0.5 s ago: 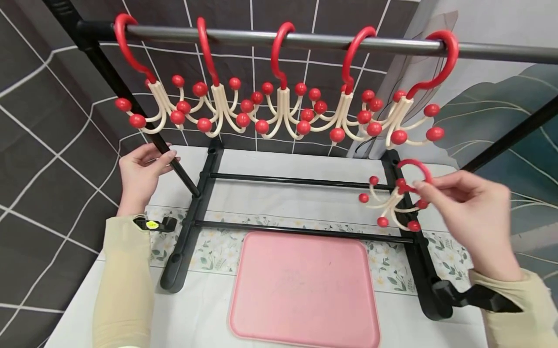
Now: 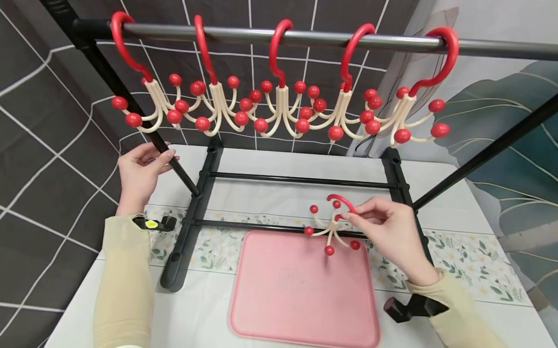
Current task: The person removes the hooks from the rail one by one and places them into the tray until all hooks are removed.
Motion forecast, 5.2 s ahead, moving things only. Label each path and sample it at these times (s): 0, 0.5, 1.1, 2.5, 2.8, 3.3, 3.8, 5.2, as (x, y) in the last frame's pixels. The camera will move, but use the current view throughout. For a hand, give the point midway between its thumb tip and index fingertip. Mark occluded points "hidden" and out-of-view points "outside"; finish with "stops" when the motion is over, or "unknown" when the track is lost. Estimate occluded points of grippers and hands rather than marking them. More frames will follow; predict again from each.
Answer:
red and cream multi-prong hook: (334, 225) (288, 253) (265, 258) stops
right hand: (354, 216) (301, 246) (273, 256) (378, 156) (446, 118) (478, 63) (457, 57) (478, 46)

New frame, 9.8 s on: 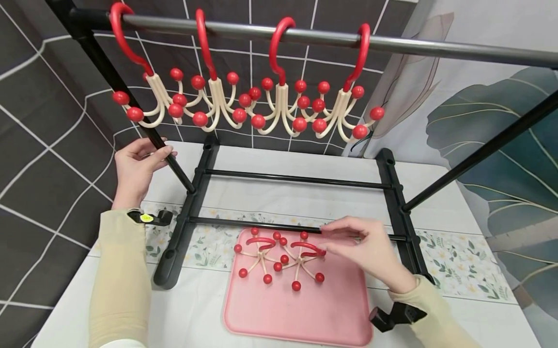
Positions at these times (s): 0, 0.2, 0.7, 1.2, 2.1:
right hand: (326, 239) (341, 221) (391, 159) (407, 93) (360, 60)

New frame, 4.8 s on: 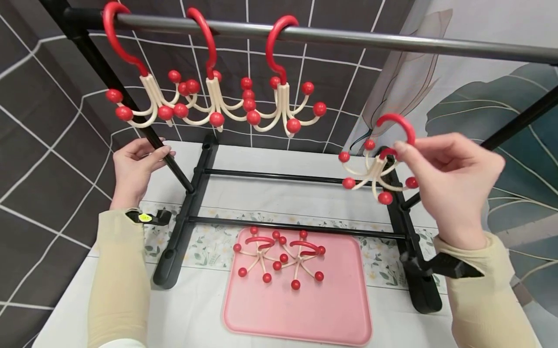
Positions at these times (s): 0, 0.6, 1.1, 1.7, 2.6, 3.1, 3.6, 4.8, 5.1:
red and cream multi-prong hook: (378, 166) (351, 220) (345, 247) (341, 258) (336, 258) stops
right hand: (412, 143) (371, 206) (363, 235) (358, 251) (358, 253) (369, 227) (380, 188) (304, 89) (285, 72)

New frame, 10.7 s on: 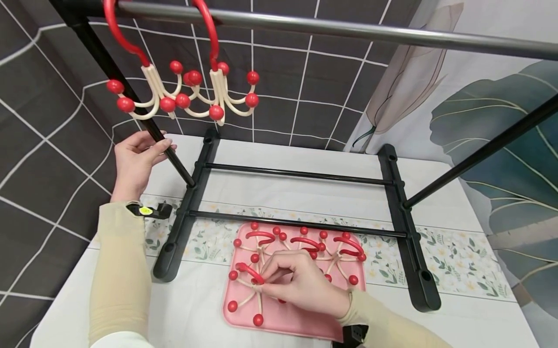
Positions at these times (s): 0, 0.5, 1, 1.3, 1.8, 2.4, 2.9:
right hand: (261, 289) (262, 292) (260, 290) (264, 276) (286, 229) (290, 138) (253, 63)

